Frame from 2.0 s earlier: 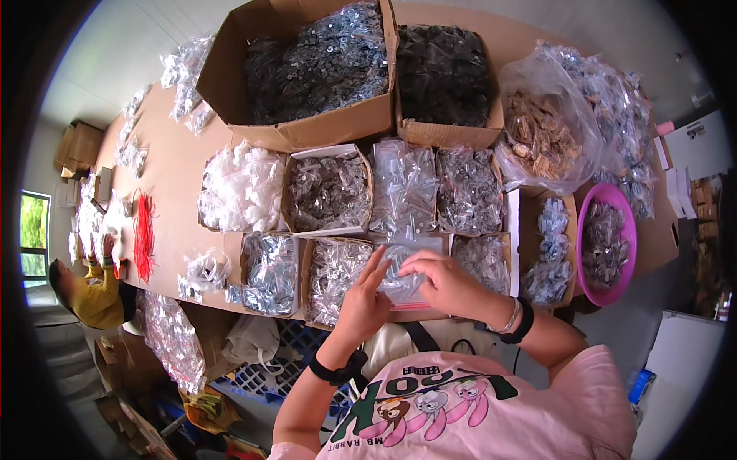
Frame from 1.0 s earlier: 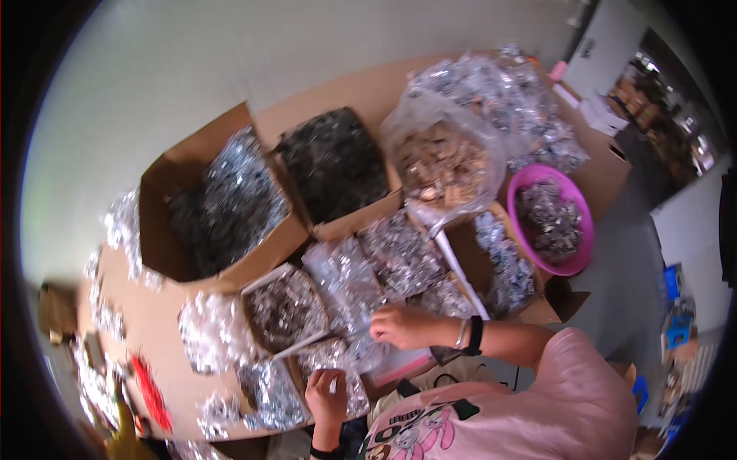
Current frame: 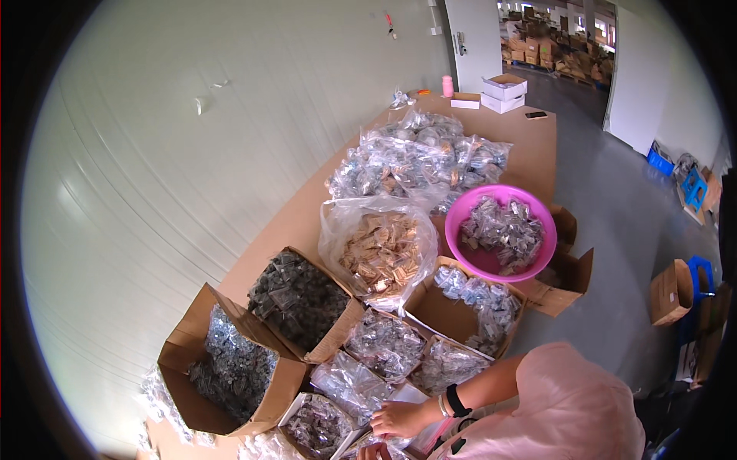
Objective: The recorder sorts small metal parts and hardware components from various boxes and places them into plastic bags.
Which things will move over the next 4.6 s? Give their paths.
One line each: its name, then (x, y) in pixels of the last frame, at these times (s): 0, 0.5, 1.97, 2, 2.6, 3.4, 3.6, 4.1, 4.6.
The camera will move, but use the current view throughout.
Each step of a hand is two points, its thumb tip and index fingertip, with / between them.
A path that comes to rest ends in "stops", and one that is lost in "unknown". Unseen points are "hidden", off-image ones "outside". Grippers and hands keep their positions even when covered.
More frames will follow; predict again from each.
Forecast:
clear zip bag of hardware: (389, 440) (425, 374) hidden hidden hidden hidden hidden hidden hidden
clear zip bag with red seal: hidden hidden (395, 423) (391, 427) (400, 438) (405, 437) (411, 441) (403, 435) (397, 421)
small packet of dark metal parts: hidden hidden hidden hidden hidden hidden hidden (334, 291) (367, 410)
left hand: (383, 446)/(381, 446) (377, 446)/(374, 445) (394, 442)/(394, 437) (386, 446)/(386, 442) (382, 439)/(390, 442) (397, 452)/(393, 442) (401, 452)/(398, 446) (400, 445)/(397, 436) (405, 438)/(400, 431)
right hand: (386, 440)/(386, 434) (425, 340)/(428, 341) (416, 406)/(413, 403) (409, 412)/(405, 409) (396, 434)/(391, 433) (415, 266)/(408, 249) (414, 270)/(410, 255) (329, 289)/(331, 281) (358, 405)/(362, 413)

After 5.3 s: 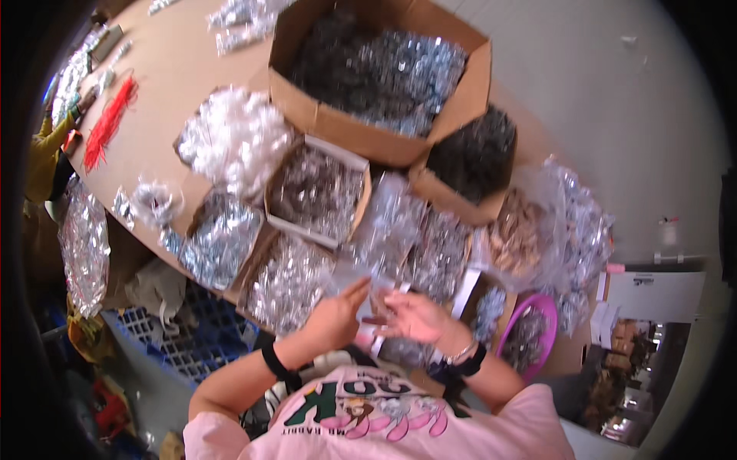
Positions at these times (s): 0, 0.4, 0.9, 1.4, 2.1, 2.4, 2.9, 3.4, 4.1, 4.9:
clear zip bag with red seal: (364, 292) (355, 291) (353, 292) (368, 291) (367, 291) (367, 291) (367, 292) (357, 310) (357, 301) (359, 299)
small packet of silver washers: hidden hidden hidden hidden hidden hidden hidden (366, 248) (355, 299) (356, 295)
left hand: (353, 321)/(367, 289) (332, 313)/(346, 284) (329, 306)/(341, 285) (346, 302)/(360, 282) (347, 300)/(356, 281) (347, 298)/(354, 283) (349, 298)/(357, 282) (336, 309)/(350, 291) (319, 313)/(347, 280) (324, 313)/(345, 279)
right hand: (391, 298)/(371, 296) (397, 201)/(396, 198) (399, 136)/(410, 119) (394, 140)/(411, 125) (366, 35)/(359, 22) (360, 43)/(362, 28) (360, 131)/(352, 112) (356, 215)/(341, 247) (440, 251)/(443, 246) (418, 231)/(426, 218)

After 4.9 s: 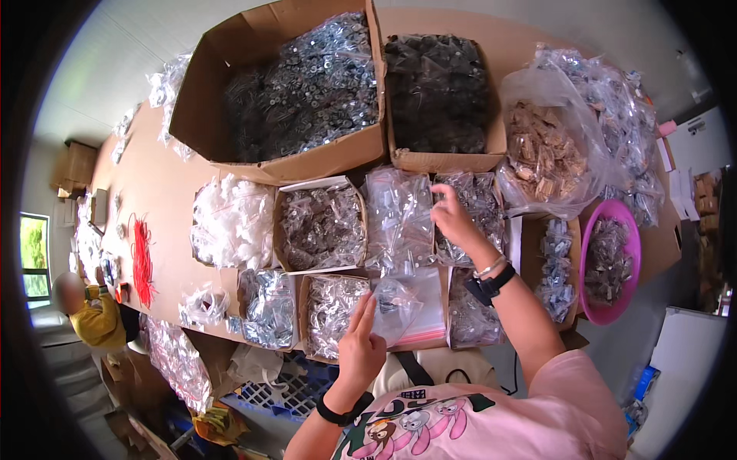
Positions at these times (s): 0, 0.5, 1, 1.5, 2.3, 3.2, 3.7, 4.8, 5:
small packet of silver screws: hidden (413, 214) (385, 191) hidden hidden hidden hidden hidden hidden
small packet of white plastic parts: hidden hidden hidden hidden (271, 209) (255, 267) hidden hidden hidden
small packet of silver fasteners: hidden hidden hidden hidden hidden hidden hidden (309, 308) (330, 302)
left hand: (369, 335)/(370, 298) (373, 335)/(372, 297) (366, 336)/(362, 299) (373, 334)/(367, 297) (379, 327)/(371, 294) (386, 332)/(378, 298) (391, 329)/(380, 297) (407, 336)/(398, 309) (384, 334)/(380, 311)
right hand: (430, 207)/(432, 188) (408, 208)/(418, 209) (372, 175)/(378, 182) (364, 189)/(367, 191) (259, 201)/(266, 204) (247, 261)/(242, 267) (277, 302)/(275, 295) (314, 310)/(314, 305) (333, 299)/(336, 301)

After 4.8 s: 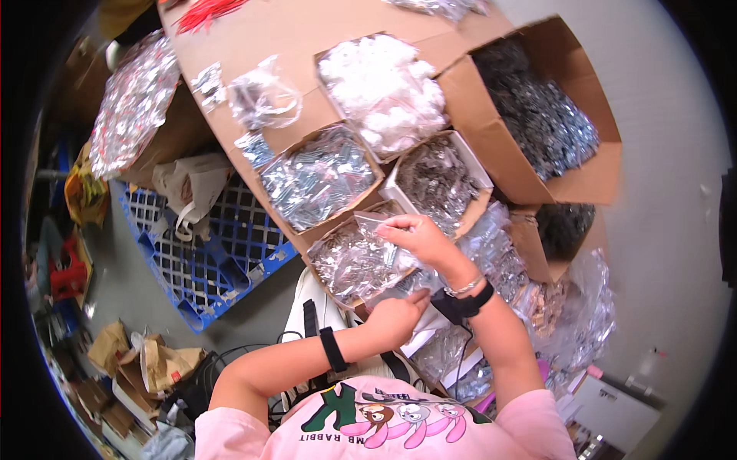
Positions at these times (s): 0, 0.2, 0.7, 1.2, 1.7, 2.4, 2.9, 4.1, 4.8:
clear zip bag with red seal: (417, 293) (431, 299) (441, 309) (438, 302) (430, 293) (426, 285) (413, 274) (435, 290) (435, 301)
small packet of silver fasteners: (374, 227) (423, 250) (441, 312) hidden hidden hidden hidden hidden hidden
small packet of bluish metal parts: hidden hidden hidden hidden hidden (485, 358) (516, 405) (532, 397) hidden
left hand: (409, 324)/(425, 299) (400, 308)/(416, 288) (414, 307)/(449, 278) (406, 301)/(439, 273) (402, 293)/(433, 269) (403, 289)/(435, 264) (395, 268)/(427, 241) (412, 291)/(441, 270) (409, 305)/(434, 277)
right hand: (382, 235)/(377, 229) (435, 253)/(423, 254) (457, 300)/(442, 297) (445, 323)/(454, 303) (458, 321)/(456, 320) (487, 361)/(491, 362) (527, 413)/(524, 408) (548, 394)/(545, 365) (440, 317)/(444, 304)

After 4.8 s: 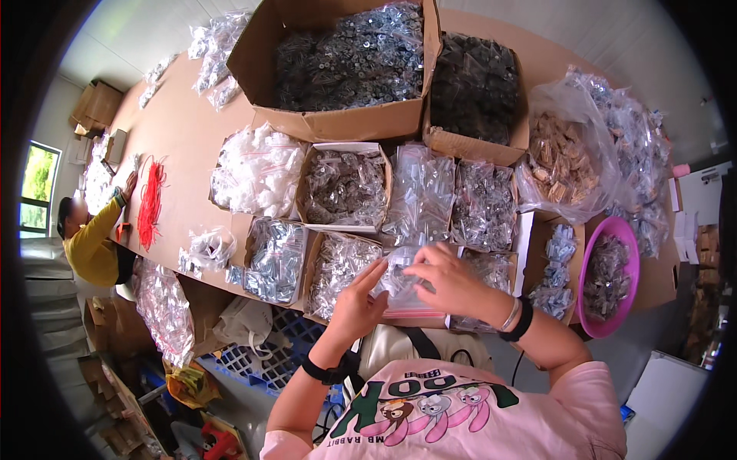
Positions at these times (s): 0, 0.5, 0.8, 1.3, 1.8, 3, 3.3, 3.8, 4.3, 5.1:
clear zip bag with red seal: (402, 279) (398, 268) (400, 262) (405, 266) (401, 264) (652, 233) hidden hidden hidden hidden
clear zip bag with red seal: hidden hidden hidden hidden hidden hidden hidden (411, 278) (400, 277) (380, 284)
left hand: (382, 299)/(384, 262) (359, 277)/(365, 271) (366, 274)/(367, 272) (386, 262)/(385, 257) (388, 253)/(389, 247) (389, 299)/(400, 275) (402, 301)/(409, 288) (396, 314)/(396, 312) (398, 263)/(395, 264) (377, 274)/(375, 271)
right hand: (418, 289)/(411, 276) (440, 253)/(439, 248) (436, 256)/(434, 249) (428, 254)/(431, 248) (410, 249)/(412, 242) (680, 218)/(677, 221) (682, 198)/(682, 197) (489, 260)/(489, 254) (433, 273)/(434, 261) (544, 185)/(553, 181)

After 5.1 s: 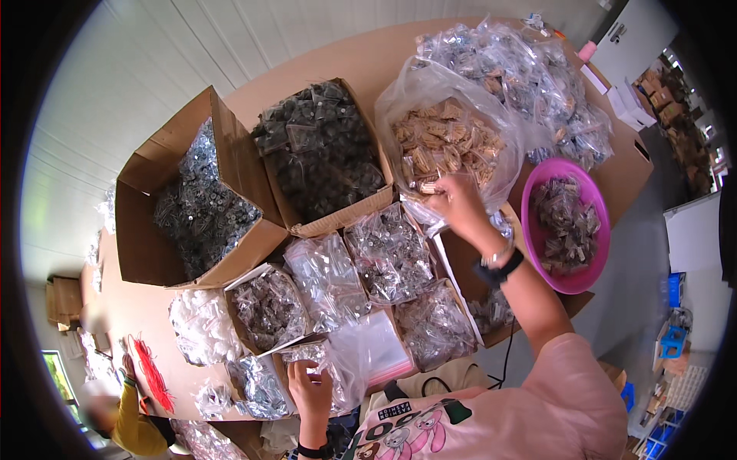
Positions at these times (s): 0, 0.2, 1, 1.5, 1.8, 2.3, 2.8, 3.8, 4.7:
clear zip bag with red seal: (346, 366) (351, 363) (361, 373) (363, 352) (373, 342) (369, 334) (376, 338) (375, 344) (360, 354)
small packet of wooden dowels: (430, 187) (454, 187) hidden hidden hidden hidden hidden hidden hidden
small packet of dark metal parts: hidden hidden hidden (331, 214) (369, 360) hidden hidden hidden hidden
small packet of silver washers: hidden hidden hidden hidden hidden hidden hidden (174, 269) (336, 355)
left hand: (326, 371)/(322, 370) (325, 377)/(329, 367) (330, 382)/(332, 372) (332, 372)/(335, 359) (348, 369)/(345, 346) (357, 372)/(341, 344) (355, 375)/(345, 351) (350, 374)/(338, 351) (342, 396)/(335, 366)
right hand: (431, 200)/(441, 187) (458, 192)/(464, 175) (370, 184)/(368, 182) (326, 219)/(321, 218) (356, 351)/(349, 361) (365, 367)/(363, 354) (283, 186)/(273, 161) (165, 275)/(180, 273) (387, 236)/(388, 221)

